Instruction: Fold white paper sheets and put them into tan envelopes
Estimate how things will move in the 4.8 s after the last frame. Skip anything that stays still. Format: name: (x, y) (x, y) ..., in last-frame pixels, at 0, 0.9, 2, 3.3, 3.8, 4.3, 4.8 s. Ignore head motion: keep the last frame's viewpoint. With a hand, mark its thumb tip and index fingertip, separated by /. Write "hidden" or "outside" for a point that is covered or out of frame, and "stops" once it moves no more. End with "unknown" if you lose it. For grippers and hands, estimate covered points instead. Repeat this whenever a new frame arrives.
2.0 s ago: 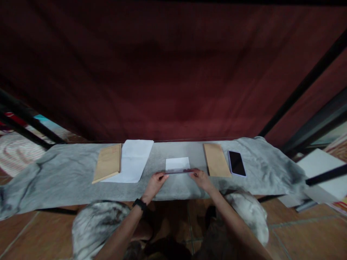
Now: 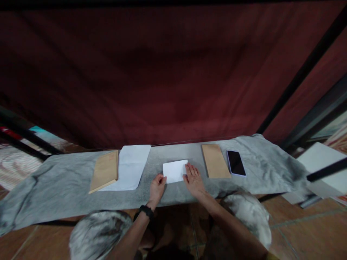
small white paper sheet: (175, 171) (177, 172) (176, 164) (171, 165) (176, 171) (181, 170) (179, 175)
left hand: (166, 177)/(166, 181) (169, 177)/(168, 179) (165, 174)/(162, 175) (159, 165)/(157, 165) (187, 186)/(190, 180) (172, 171)/(171, 170) (172, 177)/(170, 177)
right hand: (185, 176)/(185, 166) (191, 171)/(188, 168) (190, 170)/(189, 167) (193, 164)/(192, 161) (186, 172)/(186, 172) (192, 166)/(191, 163) (189, 174)/(189, 163)

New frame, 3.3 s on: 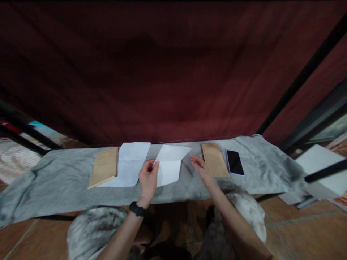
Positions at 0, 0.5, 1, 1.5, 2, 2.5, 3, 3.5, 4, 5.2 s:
small white paper sheet: (170, 163) (175, 169) (180, 168) (178, 173) (175, 172) (176, 171) (176, 171) (175, 172) stops
left hand: (158, 163)/(156, 163) (186, 184)/(189, 178) (171, 169)/(170, 168) (171, 175)/(168, 175) (167, 176)/(165, 172) (174, 177)/(174, 170) (175, 193)/(177, 180) (174, 194)/(174, 181) (175, 195)/(174, 181) (184, 165)/(184, 157)
right hand: (192, 162)/(191, 159) (185, 170)/(184, 170) (191, 164)/(190, 161) (188, 172)/(188, 161) (178, 192)/(178, 176) (180, 193)/(177, 181) (179, 192)/(176, 180) (181, 194)/(178, 180) (184, 190)/(182, 179) (182, 197)/(179, 184)

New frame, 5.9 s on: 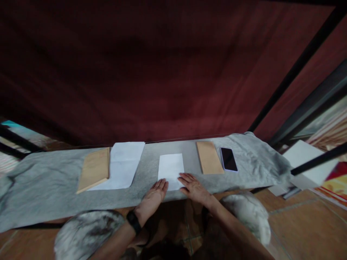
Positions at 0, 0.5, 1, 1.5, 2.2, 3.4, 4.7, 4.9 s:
left hand: (159, 193)/(168, 186) (163, 185)/(166, 184) (160, 177)/(158, 173) (161, 172)/(160, 174) (161, 173)/(159, 167) (169, 174)/(165, 164) stops
right hand: (181, 190)/(178, 180) (185, 186)/(180, 178) (184, 175)/(183, 179) (183, 171)/(183, 172) (182, 171)/(183, 170) (176, 172)/(175, 164) (174, 178)/(177, 169) (174, 178)/(177, 168)

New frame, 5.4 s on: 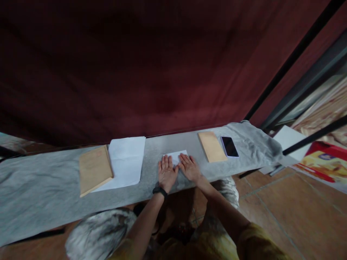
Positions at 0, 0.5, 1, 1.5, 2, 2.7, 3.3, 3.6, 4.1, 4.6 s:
small white paper sheet: (175, 159) (173, 160) (178, 160) (178, 159) (177, 159) (177, 157) (181, 148) (177, 159) (178, 164) (179, 165)
left hand: (176, 166)/(170, 157) (187, 163)/(185, 155) (174, 164)/(168, 156) (174, 165)/(168, 157) (175, 165)/(168, 157) (182, 170)/(180, 162) (172, 155)/(171, 158) (174, 167)/(170, 172) (168, 172)/(168, 167) (169, 174)/(169, 169)
right hand: (181, 165)/(179, 157) (189, 160)/(186, 152) (188, 159)/(187, 151) (185, 167)/(187, 158) (186, 168)/(188, 159) (190, 161)/(186, 158) (190, 164)/(187, 164) (192, 163)/(188, 163) (191, 166)/(190, 162) (192, 167)/(190, 163)

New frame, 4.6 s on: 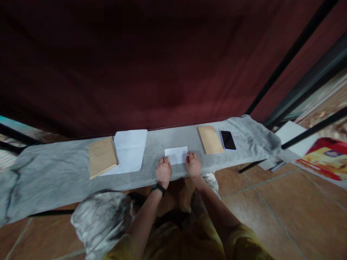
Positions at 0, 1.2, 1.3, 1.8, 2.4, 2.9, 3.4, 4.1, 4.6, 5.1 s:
left hand: (167, 163)/(167, 159) (179, 159)/(176, 150) (177, 160)/(176, 150) (177, 160)/(173, 151) (177, 161)/(171, 151) (176, 161)/(171, 151) (170, 159)/(166, 151) (181, 168)/(180, 158) (175, 168)/(172, 157) (179, 160)/(178, 151)
right hand: (189, 158)/(188, 154) (183, 160)/(184, 152) (181, 158)/(180, 151) (181, 159)/(182, 149) (183, 159)/(184, 149) (176, 160)/(176, 152) (186, 158)/(187, 149) (186, 158)/(188, 148) (181, 162)/(183, 152) (184, 164)/(185, 153)

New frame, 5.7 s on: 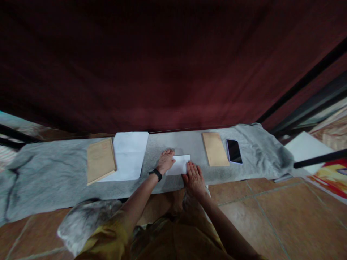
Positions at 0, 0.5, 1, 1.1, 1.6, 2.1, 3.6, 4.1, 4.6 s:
small white paper sheet: (179, 165) (178, 156) (172, 162) (172, 162) (171, 161) (170, 162) (174, 160) (173, 161) (172, 161)
left hand: (174, 160)/(175, 156) (171, 159)/(174, 158) (164, 176)/(173, 168) (164, 176)/(172, 168) (174, 176)/(174, 165) (179, 180)/(176, 167) (177, 165)/(173, 155) (171, 166)/(167, 156) (171, 166)/(167, 156)
right hand: (185, 176)/(187, 164) (193, 173)/(196, 162) (185, 171)/(182, 161) (181, 171)/(179, 162) (177, 169)/(174, 163) (178, 158)/(175, 153) (180, 173)/(180, 163) (176, 168)/(176, 159) (176, 167)/(178, 156)

